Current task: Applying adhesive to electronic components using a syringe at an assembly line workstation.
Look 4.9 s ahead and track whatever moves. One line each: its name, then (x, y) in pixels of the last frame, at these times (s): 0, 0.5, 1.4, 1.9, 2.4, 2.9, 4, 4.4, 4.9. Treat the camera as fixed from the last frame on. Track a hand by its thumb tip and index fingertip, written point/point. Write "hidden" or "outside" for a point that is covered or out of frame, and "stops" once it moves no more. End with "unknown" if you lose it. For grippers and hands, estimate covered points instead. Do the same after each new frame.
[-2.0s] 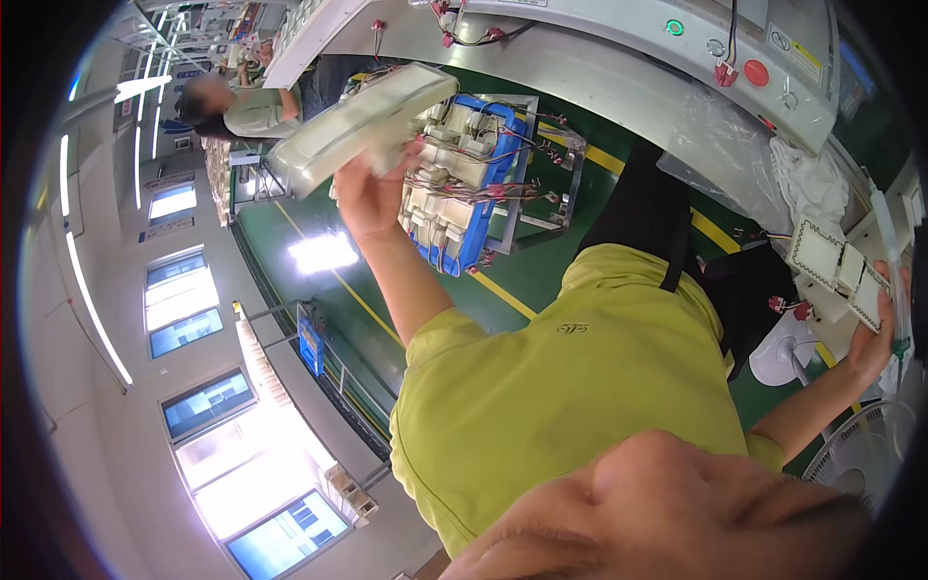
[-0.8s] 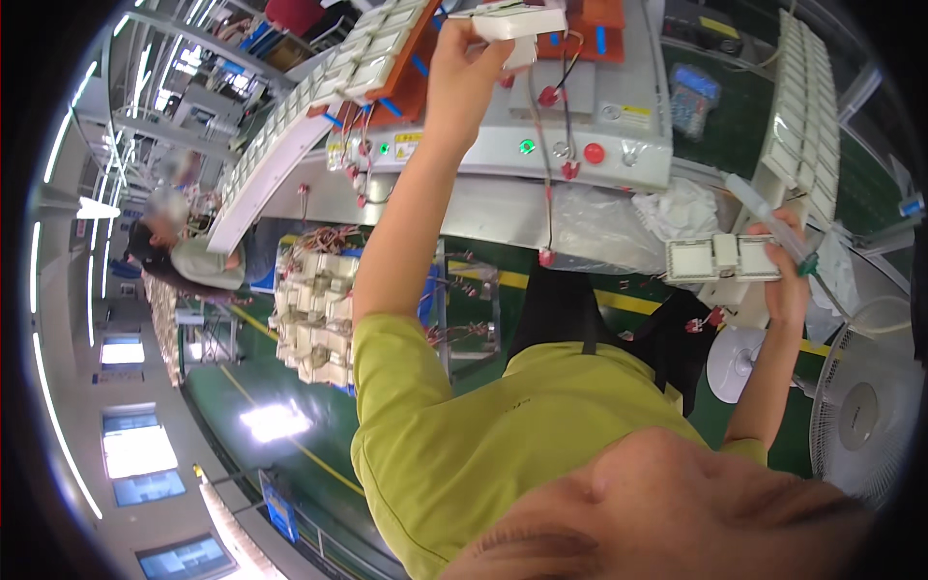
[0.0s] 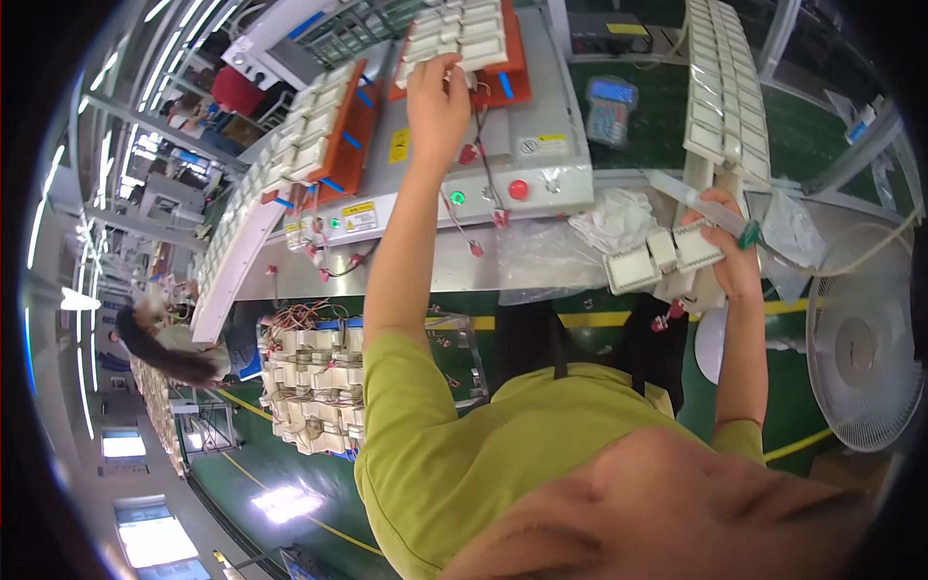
translucent adhesive syringe with green cap: (703, 207) (698, 237) (698, 280) (741, 313) (695, 330) (685, 315) (681, 317) (688, 319) (681, 313)
white plastic two-panel component with wires: (663, 254) (647, 286) (503, 258) (541, 259) (560, 276) (574, 277) stops
left hand: (459, 74)/(459, 61) (624, 320)/(634, 271) (514, 282)/(502, 260) (552, 285)/(542, 267) (570, 295)/(559, 251) (583, 290)/(570, 244) (581, 290)/(571, 246) (574, 288)/(559, 251) (571, 290)/(561, 259)
right hand: (707, 232)/(704, 195) (702, 263)/(705, 226) (693, 294)/(695, 267) (760, 328)/(756, 298) (720, 349)/(721, 314) (686, 322)/(694, 299) (675, 322)/(681, 301) (692, 326)/(699, 303) (678, 314)/(686, 296)

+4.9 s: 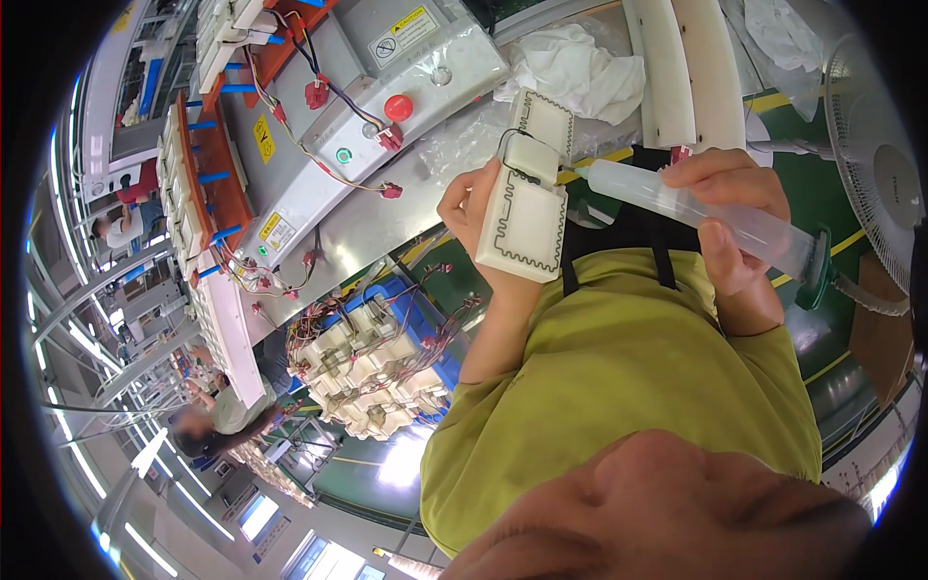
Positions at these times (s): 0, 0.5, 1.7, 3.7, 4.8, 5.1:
translucent adhesive syringe with green cap: (703, 213) (703, 213) (688, 238) (694, 211) (695, 187) (693, 187)
white plastic two-panel component with wires: (529, 171) (528, 172) (534, 169) (539, 170) (549, 176) (550, 177)
left hand: (533, 195)/(500, 165) (533, 195)/(498, 163) (540, 190)/(505, 157) (552, 204)/(528, 173) stops
right hand: (698, 213)/(704, 186) (699, 217)/(707, 185) (685, 243)/(683, 211) (713, 224)/(707, 184) (705, 187)/(698, 158) (701, 186)/(696, 158)

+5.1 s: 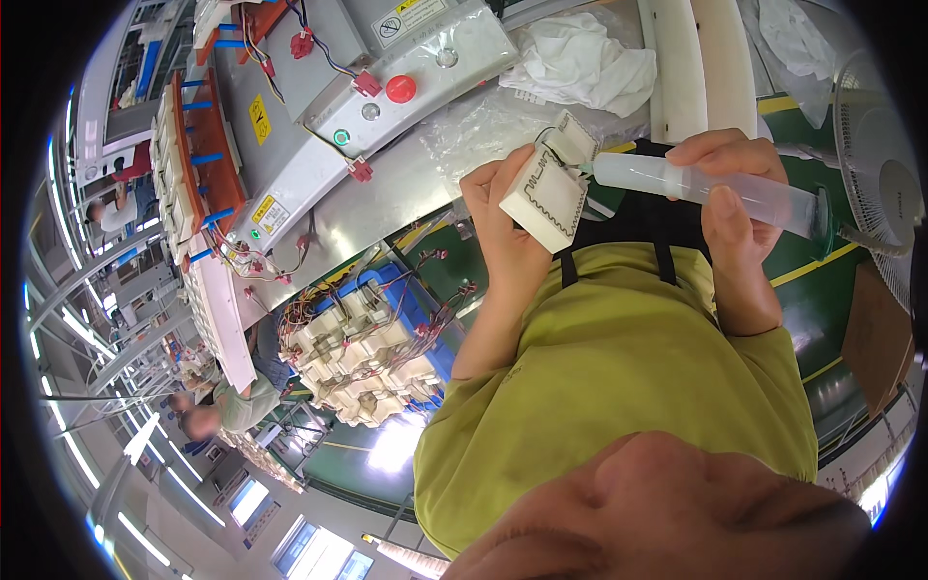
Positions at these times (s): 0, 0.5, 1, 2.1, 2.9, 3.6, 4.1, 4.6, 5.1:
translucent adhesive syringe with green cap: (706, 187) (710, 193) (711, 203) (719, 215) (733, 155) (848, 158) (853, 165) (778, 154) (737, 151)
white plastic two-panel component with wires: (555, 167) (557, 167) (556, 167) (554, 166) (564, 165) (775, 144) outside stops
left hand: (557, 195)/(528, 155) (561, 195)/(531, 156) (560, 196)/(523, 160) (562, 196)/(528, 151) (544, 198)/(562, 157) (717, 154)/(698, 84) outside (334, 124)/(324, 106) (191, 246)/(176, 250)
right hand: (715, 186)/(710, 158) (716, 192)/(714, 164) (715, 204)/(716, 172) (726, 220)/(725, 187) (771, 186)/(752, 129) (858, 174)/(860, 147) (867, 194)/(862, 159) (812, 162)/(799, 133) (758, 149)/(736, 117)

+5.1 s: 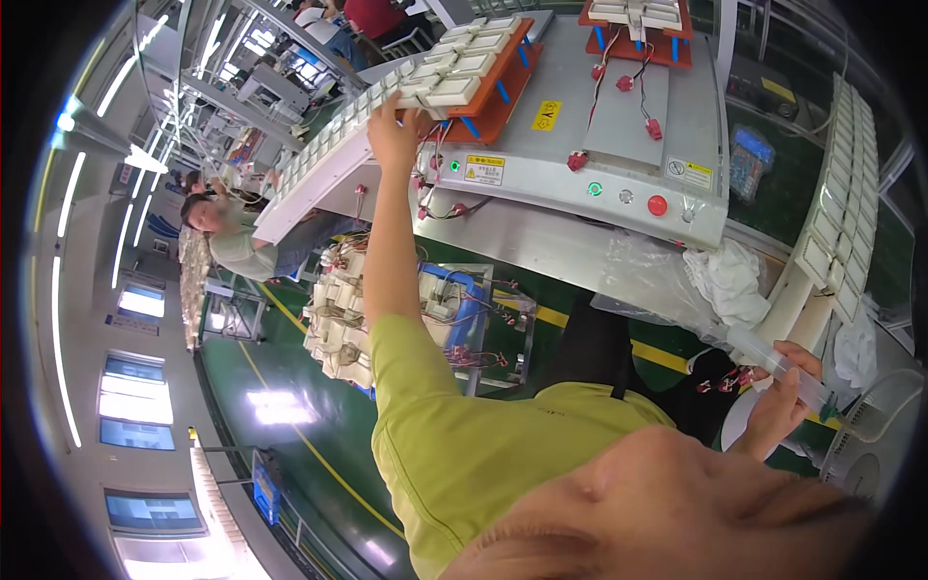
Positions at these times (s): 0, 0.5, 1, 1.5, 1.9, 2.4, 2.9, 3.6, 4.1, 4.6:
translucent adhesive syringe with green cap: (783, 370) (778, 349) (778, 339) (800, 343) (794, 394) (783, 384) (781, 390) stops
white plastic two-panel component with wires: (423, 103) (499, 176) (715, 348) (704, 318) (688, 314) (689, 315) (688, 318) (687, 318) (684, 316) (681, 313)
left hand: (409, 111)/(396, 99) (451, 198)/(435, 181) (676, 340)/(682, 300) (691, 340)/(697, 319) (688, 334)/(698, 290) (690, 333)/(701, 290) (688, 336)/(700, 293) (687, 337)/(696, 294) (685, 336)/(691, 295) (676, 329)/(681, 303)
right hand: (795, 371)/(792, 353) (787, 363)/(790, 329) (772, 351)/(781, 329) (785, 364)/(801, 335) (807, 412)/(805, 382) (790, 395)/(791, 374) (787, 401)/(790, 378) (776, 402)/(779, 384) (773, 408)/(780, 386) (788, 410)/(787, 389)

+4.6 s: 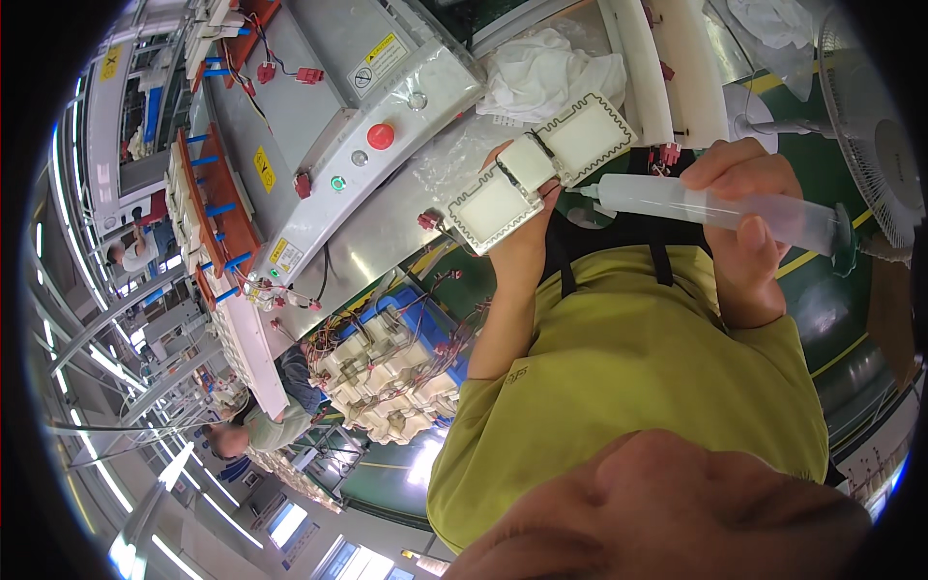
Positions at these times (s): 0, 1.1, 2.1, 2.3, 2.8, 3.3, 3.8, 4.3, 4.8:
translucent adhesive syringe with green cap: (721, 207) (701, 205) (712, 182) (707, 204) (681, 220) (685, 207) (692, 203) (687, 207) (695, 211)
left hand: (547, 188)/(525, 161) (544, 196)/(501, 167) (540, 196)/(508, 175) (549, 185)/(519, 156) stops
right hand: (747, 218)/(724, 185) (708, 209)/(695, 172) (733, 194)/(716, 154) (733, 215)/(709, 175) (688, 229)/(674, 194) (697, 218)/(684, 177) (704, 209)/(688, 174) (701, 214)/(684, 184) (710, 220)/(692, 190)

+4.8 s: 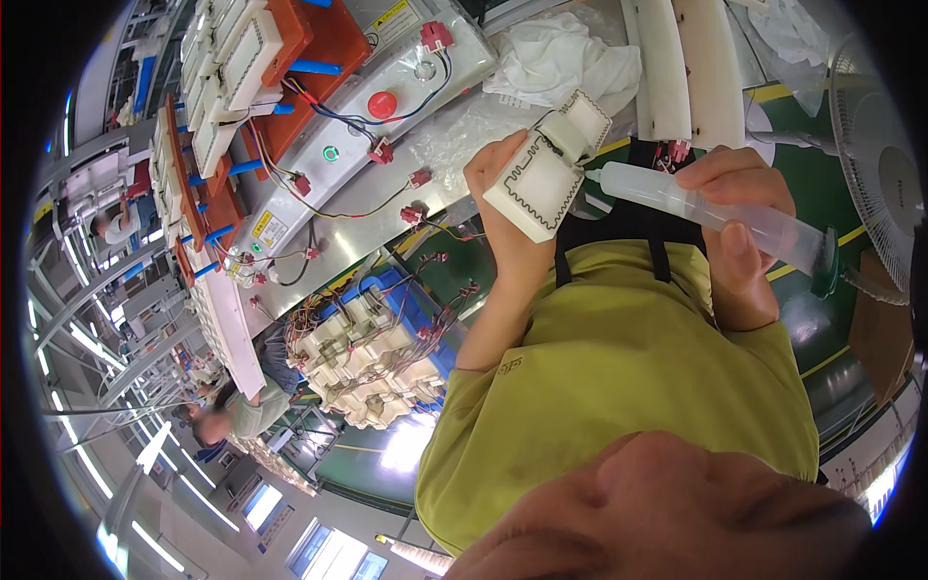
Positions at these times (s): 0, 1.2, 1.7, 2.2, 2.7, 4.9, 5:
white plastic two-panel component with wires: (552, 154) (550, 156) (548, 157) (551, 175) (551, 178) (548, 160) (548, 160)
left hand: (559, 181)/(523, 137) (551, 184)/(521, 141) (551, 184)/(522, 144) (561, 179)/(522, 151) (556, 176)/(515, 151) (559, 197)/(536, 163) (561, 197)/(537, 162)
right hand: (728, 220)/(712, 189) (741, 225)/(721, 181) (754, 231)/(732, 186) (764, 239)/(733, 191) (752, 235)/(720, 190) stops

